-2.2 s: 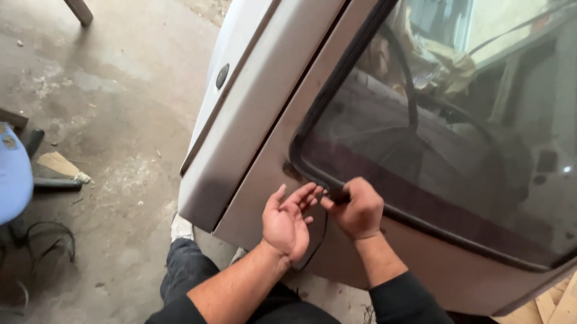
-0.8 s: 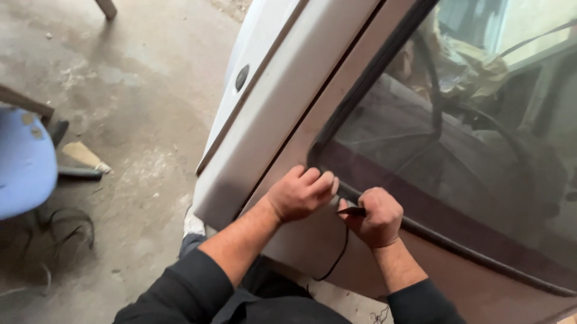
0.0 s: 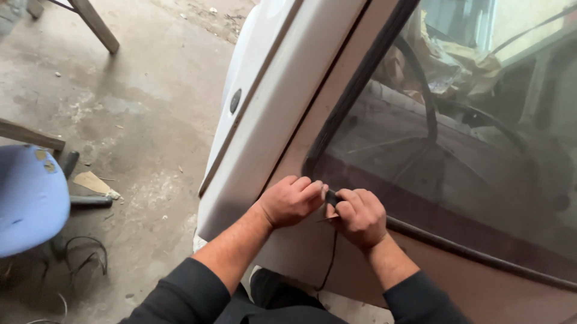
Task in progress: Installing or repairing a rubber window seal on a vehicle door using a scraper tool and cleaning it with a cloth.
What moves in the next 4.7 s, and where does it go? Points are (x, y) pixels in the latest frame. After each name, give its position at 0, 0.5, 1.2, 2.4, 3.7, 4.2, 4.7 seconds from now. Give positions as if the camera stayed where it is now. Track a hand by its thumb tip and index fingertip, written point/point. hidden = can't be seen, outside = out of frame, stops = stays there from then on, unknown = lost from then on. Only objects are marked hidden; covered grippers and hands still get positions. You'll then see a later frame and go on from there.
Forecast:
flat metal scraper: (330, 218) (356, 256) (344, 240) (343, 237) (346, 229) (344, 231) (349, 233)
thin black cord: (332, 259) (334, 268) (335, 276) (346, 282) (343, 273) (343, 277) (355, 282)
left hand: (317, 199)/(323, 189) (301, 204)/(310, 193) (321, 220)/(318, 217) (323, 225)/(327, 212) (329, 218)/(336, 202) (329, 218)/(339, 202) (336, 219)/(340, 208)
right hand: (332, 202)/(341, 207) (345, 243)/(365, 248) (334, 226)/(356, 237) (338, 227)/(356, 230) (343, 243)/(351, 228) (338, 241)/(349, 223) (345, 247)/(356, 245)

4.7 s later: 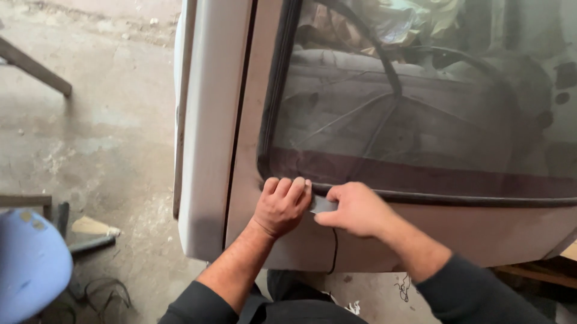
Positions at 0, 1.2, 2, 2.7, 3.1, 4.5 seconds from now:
flat metal scraper: (322, 204) (339, 166) (344, 185) (347, 189) (347, 191) (341, 177)
thin black cord: (335, 248) (387, 253) (382, 257) (380, 256) (373, 261) (355, 261)
left hand: (306, 194)/(308, 182) (301, 199)/(303, 193) (300, 193)/(302, 179) (297, 194)/(293, 187) (300, 207)/(287, 196) (284, 212)/(302, 207)
right hand: (319, 218)/(333, 213) (330, 177)/(348, 167) (335, 185)/(341, 181) (335, 186)/(343, 178) (335, 189)/(345, 179) (325, 184)/(344, 176)

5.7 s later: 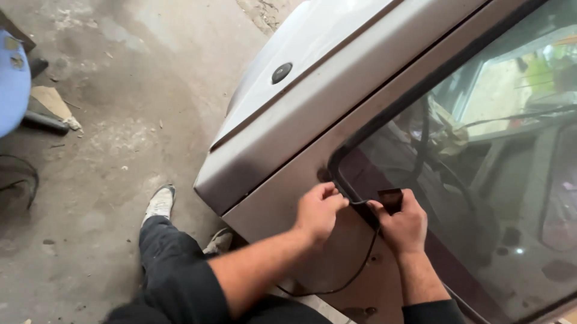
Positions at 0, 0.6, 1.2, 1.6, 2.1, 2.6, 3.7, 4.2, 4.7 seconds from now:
flat metal scraper: (390, 199) (386, 205) (396, 208) (390, 208) (399, 208) (412, 215) (407, 209) (400, 220) (374, 256)
thin black cord: (363, 265) (367, 260) (368, 262) (373, 261) (361, 269) (360, 260) (352, 265) (354, 267) (365, 238)
left hand: (343, 197)/(340, 187) (337, 191)/(325, 191) (339, 173)/(343, 171) (337, 186)/(329, 184) (338, 196)/(331, 174) (326, 160)/(342, 156) (209, 216)/(214, 211) (110, 315)/(124, 310) (95, 256)/(113, 244)
right hand: (371, 199)/(391, 196) (369, 202)/(390, 203) (376, 204)/(397, 208) (372, 205)/(392, 210) (378, 207)/(399, 210) (386, 210)/(406, 213) (381, 207)/(403, 207) (383, 217)/(401, 217) (357, 248)/(373, 255)

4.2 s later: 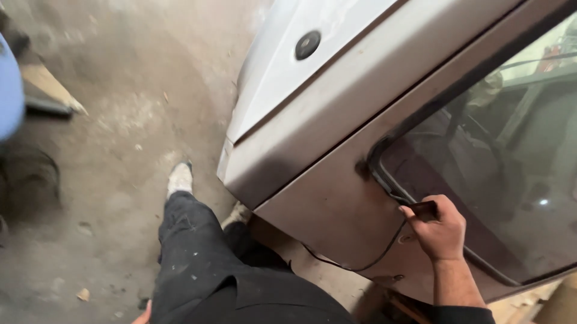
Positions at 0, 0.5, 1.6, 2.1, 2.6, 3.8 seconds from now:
flat metal scraper: (423, 210) (396, 246) (451, 199) (468, 216) (465, 194) hidden
thin black cord: (376, 261) (385, 228) (471, 214) (481, 217) (488, 194) (465, 205)
left hand: (152, 311)/(164, 304) (126, 263)/(140, 249) (325, 217)/(316, 211) (371, 176)/(379, 165) (376, 178)/(387, 169) (371, 186)/(395, 180)
right hand: (403, 207)/(423, 207) (377, 240)/(395, 245) (453, 184)/(456, 179) (460, 203)/(468, 202) (456, 182)/(460, 181) (389, 246)/(383, 241)

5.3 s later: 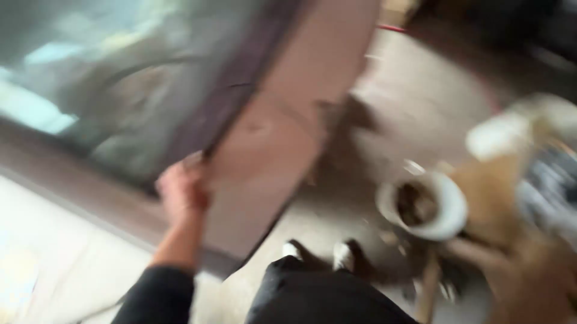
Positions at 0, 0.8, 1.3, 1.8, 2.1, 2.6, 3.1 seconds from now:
thin black cord: (275, 106) (261, 178) (265, 189) (265, 100) (279, 150) (244, 103) (249, 118)
beige cloth rag: hidden outside outside (323, 305) (104, 166) outside (127, 8)
left hand: (194, 177)/(196, 171) (384, 223)/(398, 219) (388, 208)/(400, 203) (223, 190)/(221, 182) (207, 181)/(202, 173) (206, 176)/(202, 172) (210, 174)/(207, 171)
right hand: (381, 237)/(387, 223) outside outside unknown

